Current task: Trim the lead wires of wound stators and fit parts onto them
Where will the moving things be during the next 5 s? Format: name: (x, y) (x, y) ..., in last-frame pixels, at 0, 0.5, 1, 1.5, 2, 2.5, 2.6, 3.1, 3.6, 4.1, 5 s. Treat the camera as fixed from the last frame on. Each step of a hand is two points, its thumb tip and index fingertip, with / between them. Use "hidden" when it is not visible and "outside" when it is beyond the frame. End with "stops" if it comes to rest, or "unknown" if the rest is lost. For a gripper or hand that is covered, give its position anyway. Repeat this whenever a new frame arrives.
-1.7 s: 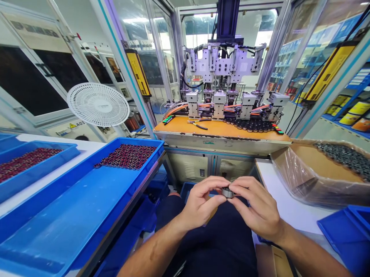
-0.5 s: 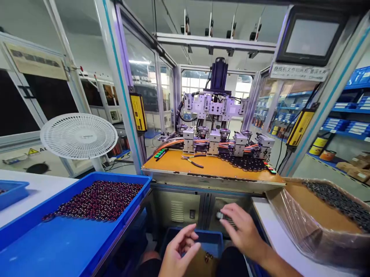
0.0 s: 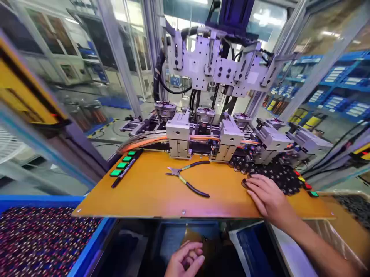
black-handled wire cutters: (183, 175) (183, 175) (183, 175) (189, 178) (181, 173) (211, 126) (215, 104) (183, 61) (176, 86) (176, 89) (223, 92)
left hand: (202, 258)/(203, 249) (201, 240)/(197, 241) (199, 250)/(190, 243) (188, 191)/(191, 197) (180, 151)/(198, 156) (176, 160)/(188, 174) (176, 169)/(178, 188) (172, 171)/(171, 182) (171, 171)/(169, 181) (173, 172)/(170, 182) (174, 175)/(173, 181)
right hand: (248, 191)/(242, 184) (225, 174)/(224, 165) (196, 192)/(198, 167) (192, 181)/(194, 173) (202, 153)/(182, 175) (230, 106)/(202, 122) (236, 79)/(209, 102) (173, 33)/(175, 56) (162, 76)/(165, 79) (162, 81)/(163, 80) (213, 82)/(217, 87)

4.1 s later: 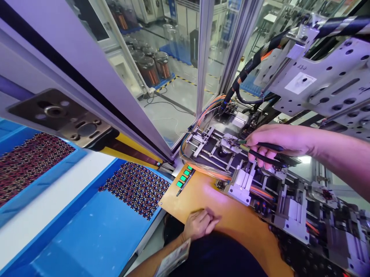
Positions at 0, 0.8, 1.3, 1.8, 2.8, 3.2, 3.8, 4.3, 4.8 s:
black-handled wire cutters: (256, 148) (335, 190) (332, 188) outside outside outside outside outside outside
left hand: (217, 219)/(212, 222) (217, 218)/(215, 222) (216, 218)/(214, 222) (218, 219)/(216, 223) (218, 219)/(214, 210) (221, 220)/(214, 210) (223, 222)/(215, 211) stops
right hand: (244, 145)/(248, 155) (314, 181)/(315, 191) (309, 183)/(316, 194) outside outside outside outside outside outside

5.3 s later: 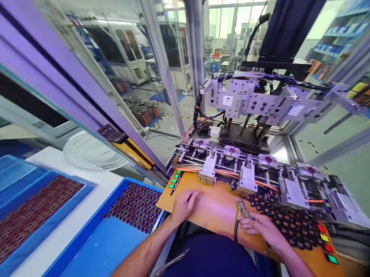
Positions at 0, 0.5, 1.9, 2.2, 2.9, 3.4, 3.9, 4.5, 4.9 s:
black-handled wire cutters: (241, 211) (234, 209) (231, 220) stops
copper-wound stator: (199, 143) hidden (238, 204) (238, 203) (234, 203) (233, 204) (233, 203) stops
left hand: (197, 189)/(198, 192) (202, 147)/(202, 142) (241, 221)/(240, 199) (237, 212)/(240, 203) (226, 211)/(234, 208) (228, 213)/(232, 208) (229, 214)/(233, 209) (226, 211)/(230, 207) (224, 211)/(229, 206)
right hand: (245, 219)/(239, 221) (243, 220)/(240, 214) (240, 208)/(243, 204) (240, 207)/(242, 198) (237, 206)/(239, 202) (238, 207)/(235, 210) (238, 208)/(236, 210) (237, 208)/(233, 209) (236, 207)/(232, 208)

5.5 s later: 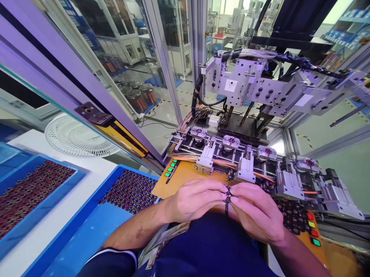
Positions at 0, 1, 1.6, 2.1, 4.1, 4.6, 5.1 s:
copper-wound stator: (228, 193) (228, 194) (225, 197) (226, 201) hidden hidden hidden
left hand: (223, 203)/(228, 198) (224, 211)/(227, 193) (225, 207)/(231, 190) (227, 213)/(232, 195) unknown
right hand: (236, 200)/(230, 202) (235, 202)/(231, 202) (233, 211)/(228, 213) (235, 214)/(230, 213) unknown

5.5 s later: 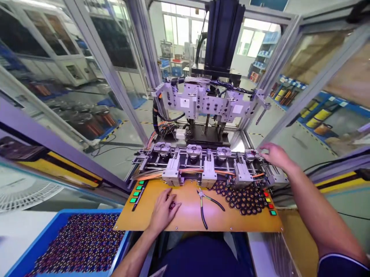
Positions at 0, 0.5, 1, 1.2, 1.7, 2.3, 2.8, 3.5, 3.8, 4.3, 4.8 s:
copper-wound stator: hidden (254, 154) (205, 193) (178, 215) (169, 208) stops
black and silver stator core: hidden hidden hidden hidden (231, 202) (195, 207) (181, 189) (161, 144) stops
left hand: (179, 203)/(177, 196) (172, 204)/(170, 199) (174, 207)/(168, 194) (166, 205)/(160, 192) (161, 207)/(152, 195) (195, 216)/(200, 200) (174, 213)/(169, 191) (175, 212)/(169, 197) (175, 211)/(168, 197) stops
right hand: (258, 151)/(259, 149) (248, 152)/(252, 153) (218, 178)/(218, 175) (170, 221)/(172, 220) (230, 204)/(229, 203) (197, 214)/(192, 213) (180, 194)/(177, 196) (156, 146)/(159, 145) (158, 147)/(161, 146) (162, 146)/(161, 147) (188, 156)/(170, 150)

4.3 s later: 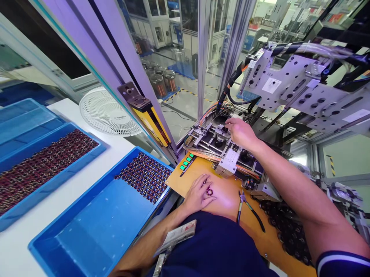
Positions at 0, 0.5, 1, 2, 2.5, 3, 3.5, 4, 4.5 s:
black and silver stator core: hidden hidden (285, 229) (262, 240) (260, 214) (265, 147) (260, 146) (260, 148) (271, 151)
left hand: (216, 199)/(213, 183) (215, 199)/(212, 182) (216, 197)/(214, 182) (252, 241)/(255, 225) (240, 214)/(241, 197) (204, 183)/(201, 175) stops
right hand: (227, 132)/(224, 131) (272, 164)/(258, 149) (279, 229)/(276, 222) (256, 239)/(256, 239) (261, 213)/(255, 213) (265, 149)/(259, 150) (261, 148)/(257, 150) (265, 153)/(257, 152) (308, 202)/(307, 187)

